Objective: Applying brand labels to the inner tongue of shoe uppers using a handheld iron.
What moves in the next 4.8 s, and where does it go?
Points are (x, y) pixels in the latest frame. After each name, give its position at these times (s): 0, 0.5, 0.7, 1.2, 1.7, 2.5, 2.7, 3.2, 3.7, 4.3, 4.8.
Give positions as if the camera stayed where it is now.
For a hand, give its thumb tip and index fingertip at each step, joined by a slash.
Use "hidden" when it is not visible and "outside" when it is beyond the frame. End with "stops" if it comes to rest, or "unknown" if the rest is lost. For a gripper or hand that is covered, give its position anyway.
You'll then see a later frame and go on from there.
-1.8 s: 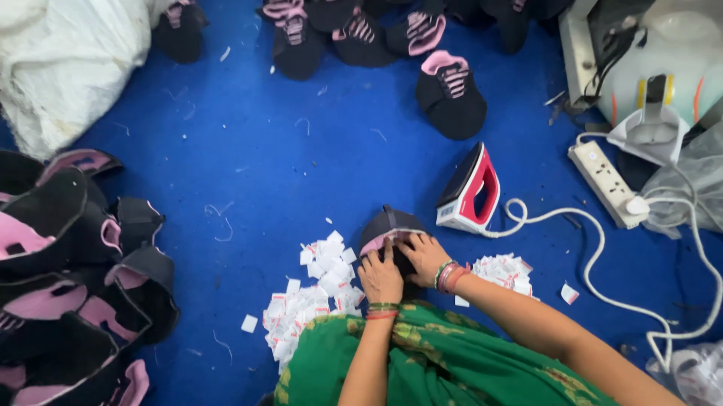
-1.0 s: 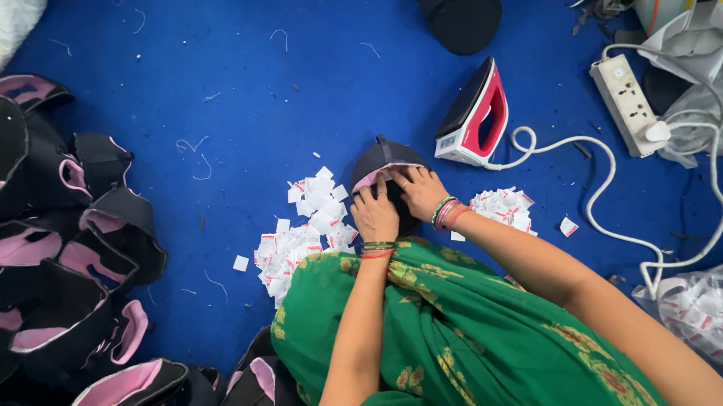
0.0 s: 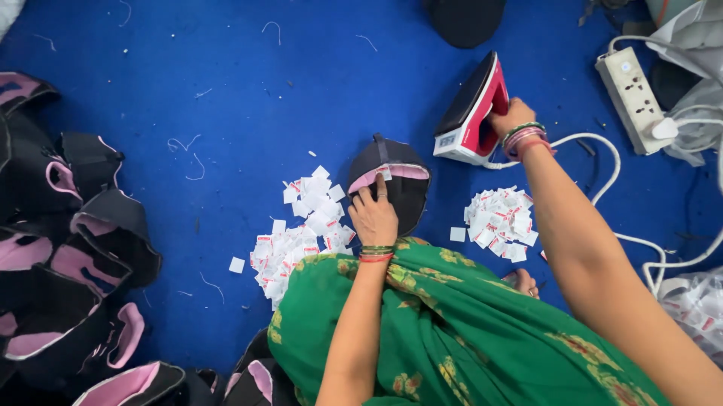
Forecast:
red and white electric iron: (473, 114) (485, 157) (464, 202) (436, 195) (437, 196) (428, 190) (421, 191) (429, 186) (422, 180) (423, 190) (427, 190)
right hand: (488, 113)/(505, 107) (468, 143)/(469, 112) (432, 198)/(428, 168) (402, 187)/(410, 166) (406, 188)/(419, 167) (399, 180)/(411, 163) (397, 183)/(406, 166) (404, 177)/(414, 161) (393, 163)/(403, 149) (398, 185)/(400, 165) (397, 180)/(403, 159)

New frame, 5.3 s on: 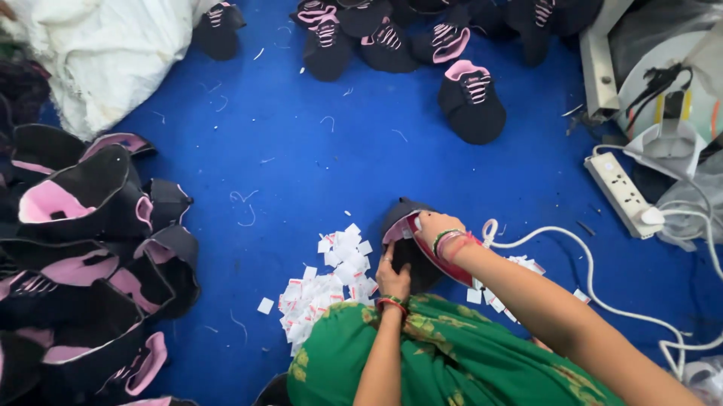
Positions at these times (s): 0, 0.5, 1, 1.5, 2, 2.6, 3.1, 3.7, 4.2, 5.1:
red and white electric iron: (445, 248) (443, 257) (456, 268) (481, 188) (488, 195) (502, 205) stops
black shoe upper with pink lining: (411, 242) (405, 241) (409, 242) (393, 238) (396, 234) (386, 272) hidden hidden hidden hidden
black shoe upper with pink lining: hidden hidden (147, 368) (147, 368) (147, 368) (147, 368) (142, 381) (415, 245) (422, 242) (429, 235)
small white label: (407, 232) (407, 232) (407, 232) (392, 230) (396, 225) (376, 273) hidden hidden hidden hidden
left hand: (408, 266)/(391, 240) (403, 264)/(384, 239) (404, 265)/(385, 239) (395, 242)/(393, 232) (386, 236)/(387, 226) (350, 301)/(351, 289) (183, 403)/outside (386, 244)/(386, 237) (402, 273)/(393, 246) (414, 274)/(404, 245)
right hand: (416, 234)/(424, 221) (417, 245)/(429, 232) (427, 256)/(432, 244) (491, 157)/(491, 163) (513, 175)/(518, 184) (412, 276)/(404, 270) (415, 186)/(407, 185) (444, 250)/(426, 242) (458, 260)/(456, 265) (501, 316)/(488, 295)

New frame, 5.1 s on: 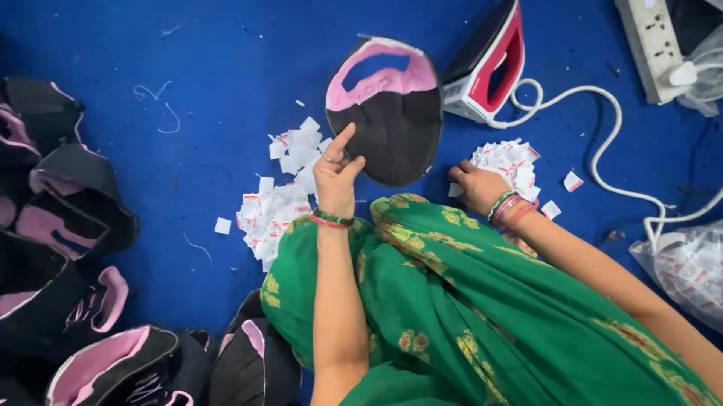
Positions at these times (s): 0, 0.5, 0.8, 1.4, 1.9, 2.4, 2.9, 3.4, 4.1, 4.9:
black shoe upper with pink lining: (384, 111) (382, 117) (388, 119) (388, 119) (385, 122) (383, 121) (388, 139) (384, 136) stops
small white label: (456, 188) (450, 155) (414, 157) (393, 170) (381, 166) (369, 162) (384, 128) (382, 126) stops
left hand: (365, 163)/(352, 127) (351, 158)/(354, 129) (383, 156)/(387, 146) (380, 167)/(384, 157) (368, 167)/(367, 163) (364, 157)/(363, 154) (376, 119)/(380, 115) (371, 120)/(377, 115) (372, 141)/(378, 121) (377, 147)/(375, 126)
right hand: (463, 196)/(451, 175) (454, 158)/(448, 154) (425, 155)/(419, 153) (405, 174)/(388, 167) (394, 158)/(389, 143) (390, 149)/(380, 106) (406, 168)/(388, 140) (406, 168)/(397, 138) (403, 156)/(387, 124) (399, 147)/(383, 124)

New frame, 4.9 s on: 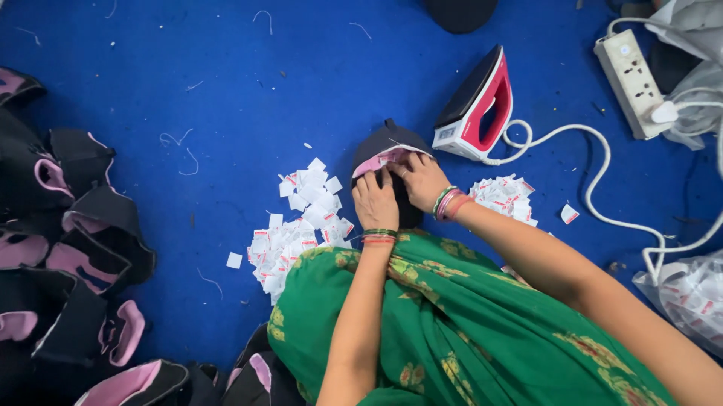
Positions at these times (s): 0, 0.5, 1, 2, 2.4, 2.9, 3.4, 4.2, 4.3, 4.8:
red and white electric iron: (477, 108) (478, 108) (500, 142) (441, 180) (433, 178) (419, 174) stops
left hand: (385, 185)/(384, 166) (386, 190)/(385, 167) (389, 184)/(389, 160) (379, 178)/(377, 158) (381, 185)/(364, 159) (379, 183)/(363, 157) (380, 182)/(363, 157) stops
right hand: (406, 185)/(391, 164) (498, 109)/(518, 96) (487, 126)/(488, 86) (414, 171)/(415, 146) (406, 159)/(408, 129) (391, 166)/(394, 146) (397, 168)/(402, 148) (389, 160)/(392, 137) (389, 153)/(395, 132) (392, 160)/(396, 144)

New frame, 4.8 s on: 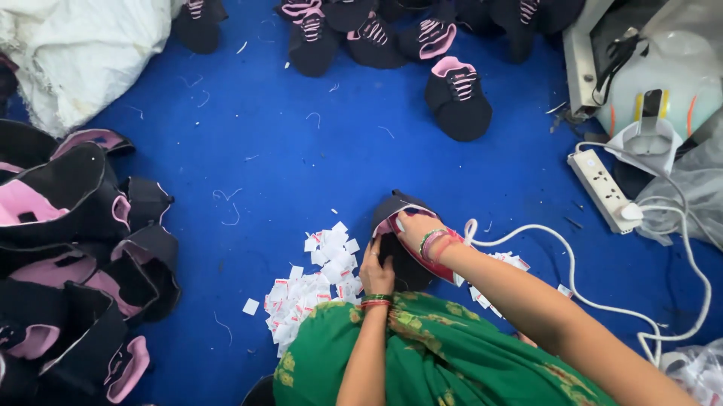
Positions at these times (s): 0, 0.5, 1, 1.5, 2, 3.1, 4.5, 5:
red and white electric iron: (428, 246) (435, 252) (432, 251) (423, 250) (487, 268) (490, 204) hidden hidden
black shoe upper with pink lining: (402, 239) (402, 240) (399, 239) (404, 241) (408, 245) (394, 245) outside outside
left hand: (389, 255)/(377, 233) (389, 255)/(375, 232) (390, 255)/(375, 233) (390, 257)/(376, 234) (386, 255)/(376, 232) (373, 243)/(362, 225) outside outside
right hand: (401, 232)/(404, 220) (414, 237)/(420, 220) (408, 238)/(415, 224) (402, 242)/(407, 226) (447, 254)/(448, 236) (507, 180)/(520, 167) unknown

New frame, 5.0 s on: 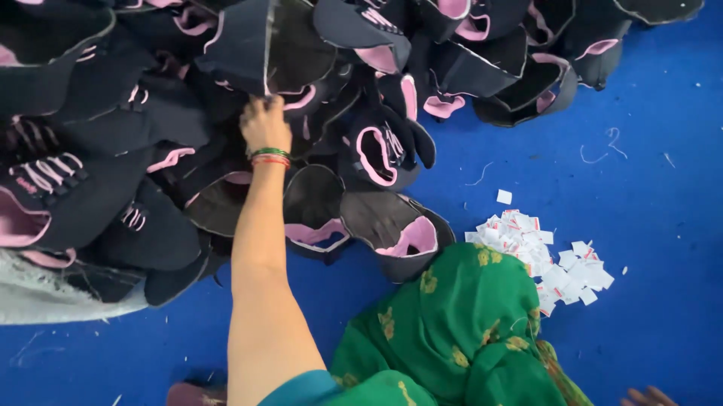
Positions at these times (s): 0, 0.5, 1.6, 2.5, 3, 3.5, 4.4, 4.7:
black shoe upper with pink laces: hidden (392, 201) (390, 181) stops
black shoe upper with pink lining: hidden hidden (317, 135) (283, 17) (560, 324) (535, 339) (523, 346) (522, 349)
small white label: hidden hidden hidden hidden hidden hidden (526, 247) (530, 276)
left hand: (282, 121)/(277, 97) (320, 214)/(316, 201) (317, 158)/(312, 151) (265, 72)/(305, 25) (617, 278)/(638, 268) (504, 329)/(529, 319) (523, 247)/(530, 244) (522, 250)/(526, 249)

